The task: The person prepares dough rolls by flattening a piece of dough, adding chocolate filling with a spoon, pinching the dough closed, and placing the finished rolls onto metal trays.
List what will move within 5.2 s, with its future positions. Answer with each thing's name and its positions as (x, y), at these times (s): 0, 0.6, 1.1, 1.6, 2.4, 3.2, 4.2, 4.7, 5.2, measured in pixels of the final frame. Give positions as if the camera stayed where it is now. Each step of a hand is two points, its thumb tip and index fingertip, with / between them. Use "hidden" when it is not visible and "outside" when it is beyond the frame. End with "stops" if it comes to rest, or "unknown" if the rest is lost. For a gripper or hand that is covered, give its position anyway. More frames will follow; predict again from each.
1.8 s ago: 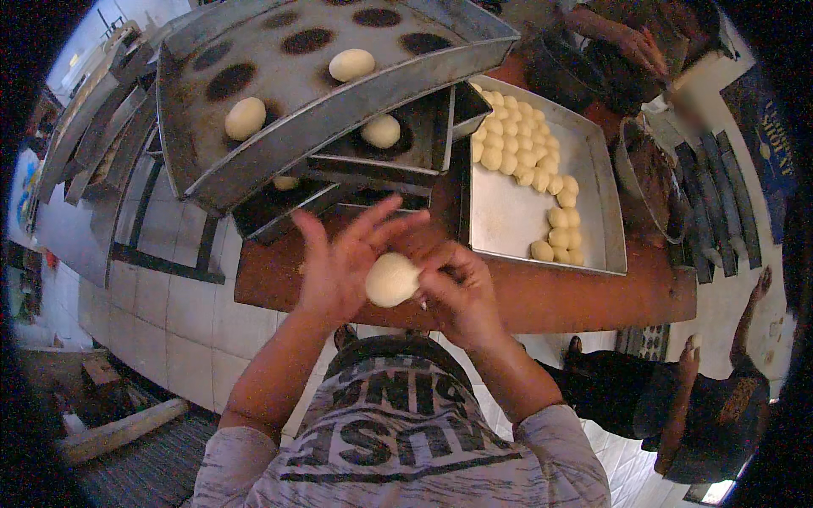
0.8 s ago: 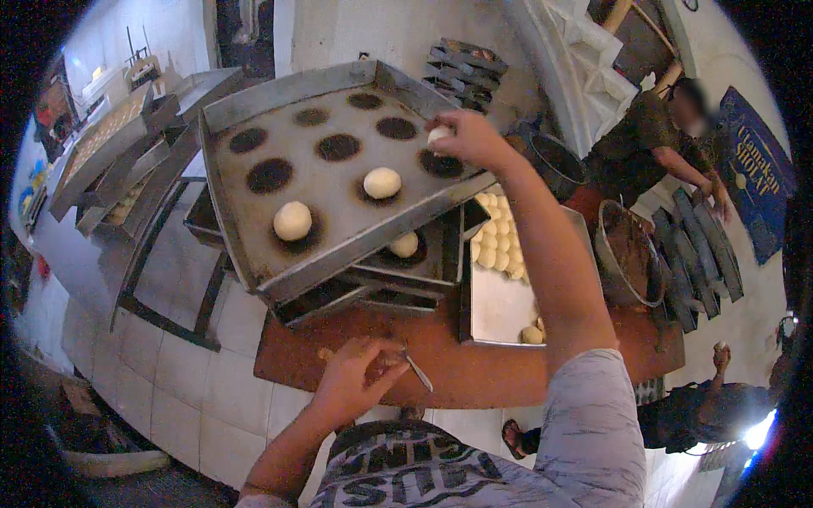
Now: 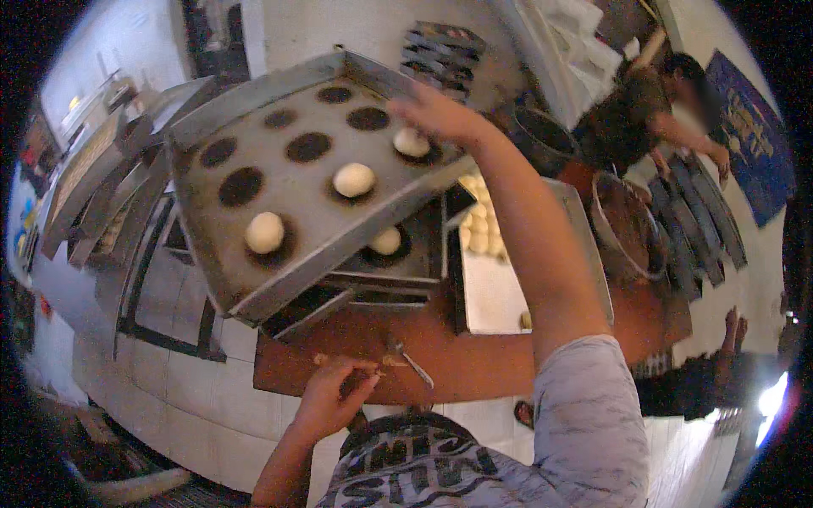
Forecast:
round dough ball: (525, 321) (441, 349) (365, 367) (469, 334) (458, 322) (345, 356) (396, 376) (383, 379) (376, 395)
metal spoon: (413, 363) (413, 363) (400, 360) (641, 230) (614, 247) (366, 357) (411, 351) stops
left hand: (366, 379)/(362, 367) (367, 380)/(367, 364) (345, 369)/(353, 360) (418, 351)/(415, 344) (441, 333)/(435, 317) (340, 374)/(339, 352) (386, 343)/(393, 345) (367, 339)/(385, 349) (375, 334)/(400, 330)
right hand: (401, 106)/(409, 91) (520, 302)/(520, 292) (413, 377)/(410, 363) (638, 239)/(639, 230) (622, 258)/(615, 257) (394, 385)/(377, 364) (416, 383)/(406, 365) (399, 370)/(391, 355) (395, 402)/(390, 391)

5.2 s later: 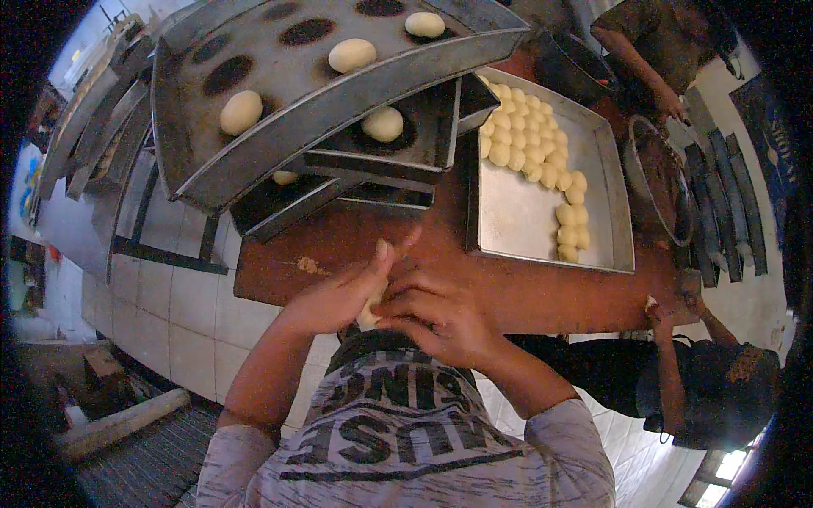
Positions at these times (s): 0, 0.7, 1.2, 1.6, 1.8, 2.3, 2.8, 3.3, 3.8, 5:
round dough ball: (370, 311) (339, 285) (206, 8) (215, 74) (224, 72) (216, 70) stops
round dough ball: (565, 215) (565, 215) (565, 215) (565, 215) (565, 215) (565, 215) (560, 218) (464, 222) (473, 229) (358, 258)
metal spoon: (420, 265) (420, 265) (420, 265) (420, 265) (420, 265) (566, 234) (656, 214) (636, 213) (607, 213) (412, 277)
left hand: (374, 234)/(408, 237) (367, 283)/(348, 256) (103, 149)/(114, 128) (215, 46)/(224, 55) (229, 57)/(244, 56) (510, 241)/(522, 233) (556, 213)/(568, 191) (470, 223)/(474, 206) (479, 239)/(481, 212) (342, 293)/(346, 249)
right hand: (390, 322)/(386, 308) (347, 309)/(311, 275) (215, 15)/outside (321, 127)/(321, 112) (418, 270)/(415, 253) (438, 305)/(436, 299) (662, 230)/(662, 223) (667, 211)/(666, 212) (626, 227)/(617, 226) (414, 295)/(411, 256)

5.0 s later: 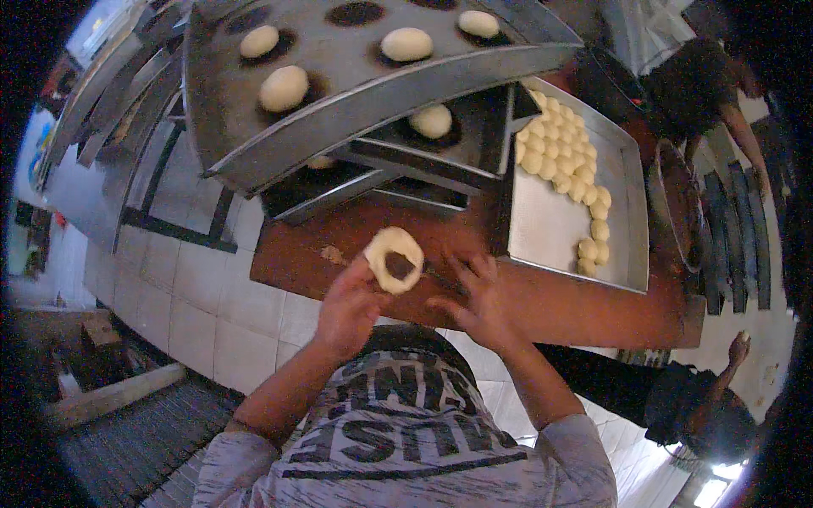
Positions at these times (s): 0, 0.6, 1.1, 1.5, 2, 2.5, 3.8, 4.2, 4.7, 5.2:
round dough ball: (394, 259) (423, 279) (426, 294) (409, 296) (384, 269) (306, 177) outside stops
round dough ball: (517, 150) (517, 150) (517, 150) (517, 150) (517, 150) (517, 150) (517, 150) (518, 127) (513, 240) (432, 269)
metal spoon: (438, 277) (452, 278) (452, 278) (452, 278) (452, 278) (452, 278) hidden (554, 259) (573, 209) (682, 212)
left hand: (375, 294)/(380, 248) (415, 247)/(430, 250) (416, 244)/(435, 258) (414, 235)/(424, 262) (439, 278)/(422, 247) (353, 274)/(325, 233) (518, 219)/(527, 205) (518, 153)/(522, 133) (508, 247)/(519, 225) (442, 273)/(425, 253)
right hand: (443, 298)/(445, 259) (435, 305)/(435, 289) (444, 284)/(446, 270) (434, 299)/(430, 288) (420, 273)/(415, 254) (341, 204)/(307, 136) (462, 314)/(465, 298) (548, 252)/(553, 246) (569, 223)/(571, 216) (688, 218)/(686, 220)

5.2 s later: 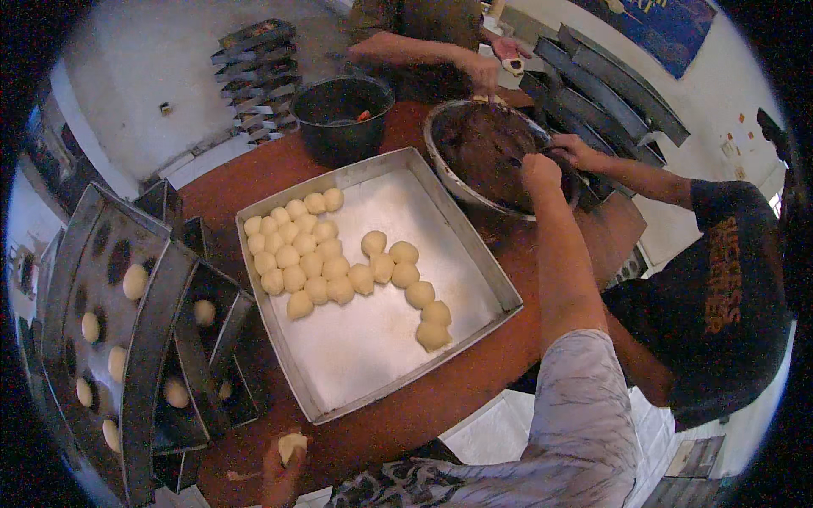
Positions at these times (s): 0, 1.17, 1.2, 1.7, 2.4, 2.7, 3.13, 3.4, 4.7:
round dough ball: (292, 447) (241, 475) (239, 477) (246, 494) (263, 503) (260, 499) (266, 494) outside (96, 227)
metal spoon: (518, 163) (264, 474) (260, 471) (279, 465) hidden hidden hidden hidden (239, 482)
left hand: (298, 448)/(284, 435) (251, 477)/(251, 461) (250, 480)/(247, 462) outside/(239, 476) (246, 475)/(269, 463) (238, 479)/(258, 468) (247, 468)/(267, 456) (218, 483)/(272, 461) outside/(232, 500)
right hand: (526, 167)/(526, 168) (296, 478)/(278, 463) (294, 478)/(272, 465) (305, 469)/(280, 450) (289, 504)/(263, 497) (273, 497)/(257, 481) (262, 494)/(255, 479) outside (105, 230)/(103, 201)

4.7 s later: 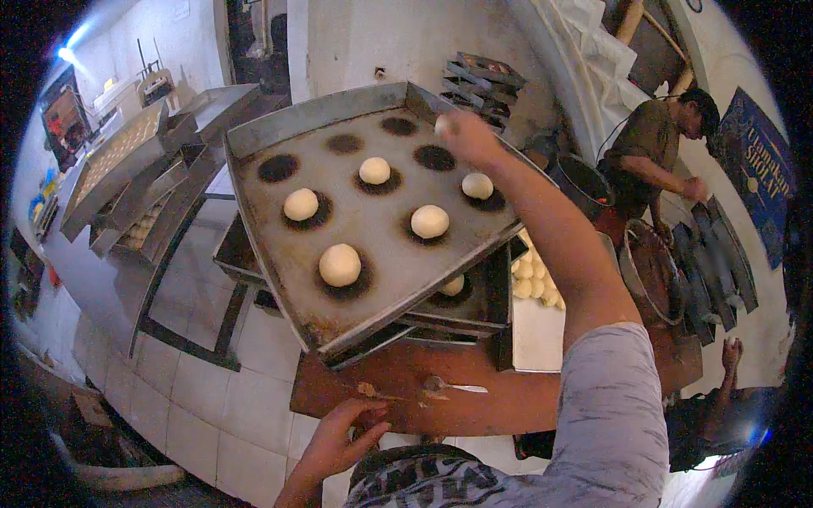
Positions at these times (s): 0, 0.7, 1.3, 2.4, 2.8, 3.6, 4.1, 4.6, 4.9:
round dough ball: (443, 127) (423, 154) stops
round dough ball: (517, 288) (517, 288) (486, 382) (456, 385) (443, 385) (394, 394) (368, 383) (445, 398) (425, 394)
metal spoon: (455, 386) (455, 386) (455, 386) (641, 314) (661, 302) (422, 399) (399, 390) (431, 377) (448, 370)
left hand: (384, 427)/(379, 407) (360, 420)/(359, 409) (432, 413)/(431, 387) (463, 389)/(455, 381) (451, 379)/(445, 377) (391, 394)/(396, 385) (362, 408)/(362, 375) (442, 420)/(433, 379) (419, 369)/(438, 369)
right hand: (439, 135)/(441, 116) (568, 203)/(569, 199) (500, 380)/(494, 348) (661, 289)/(661, 291) (661, 299)/(660, 295) (436, 412)/(426, 401) (435, 417)/(419, 395) (458, 406)/(452, 374) (447, 418)/(441, 399)

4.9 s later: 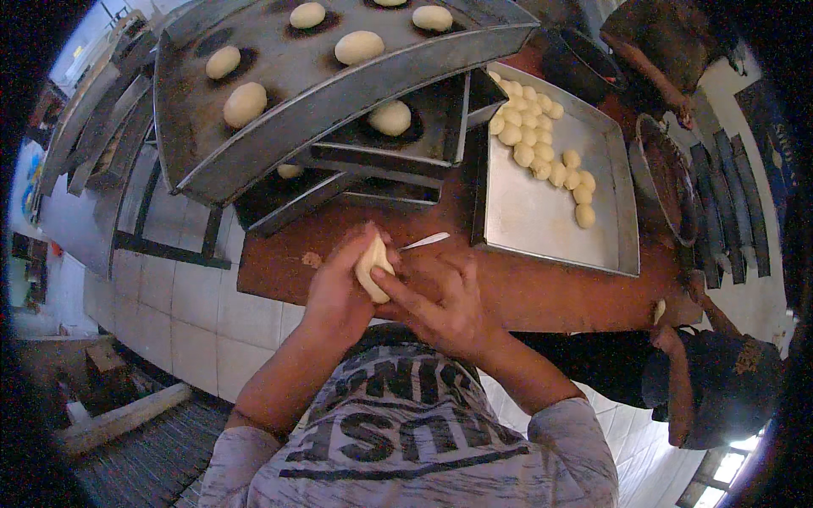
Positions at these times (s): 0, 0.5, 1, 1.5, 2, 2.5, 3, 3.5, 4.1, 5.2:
round dough ball: (373, 268) (380, 268) (378, 300) (375, 283) (358, 284) (201, 8) (207, 24) (212, 37) stops
round dough ball: hidden hidden hidden hidden hidden hidden hidden hidden (548, 161) (420, 264)
metal spoon: (422, 243) (422, 243) (422, 243) (422, 243) (422, 243) (422, 243) (422, 243) (422, 243) (422, 243) (645, 192)
left hand: (363, 233)/(391, 236) (373, 244)/(390, 239) (372, 252)/(396, 271) (413, 293)/(409, 231) (377, 299)/(361, 262) (320, 263)/(308, 256) (325, 265)/(314, 260) (321, 269)/(310, 259) (348, 273)/(348, 262) (430, 261)/(419, 233)
right hand: (401, 302)/(390, 275) (404, 280)/(404, 259) (408, 303)/(407, 285) (396, 261)/(387, 260) (356, 315)/(317, 275) (203, 16)/outside (203, 55)/(213, 35) outside (548, 173)/(547, 159) (643, 206)/(637, 203)

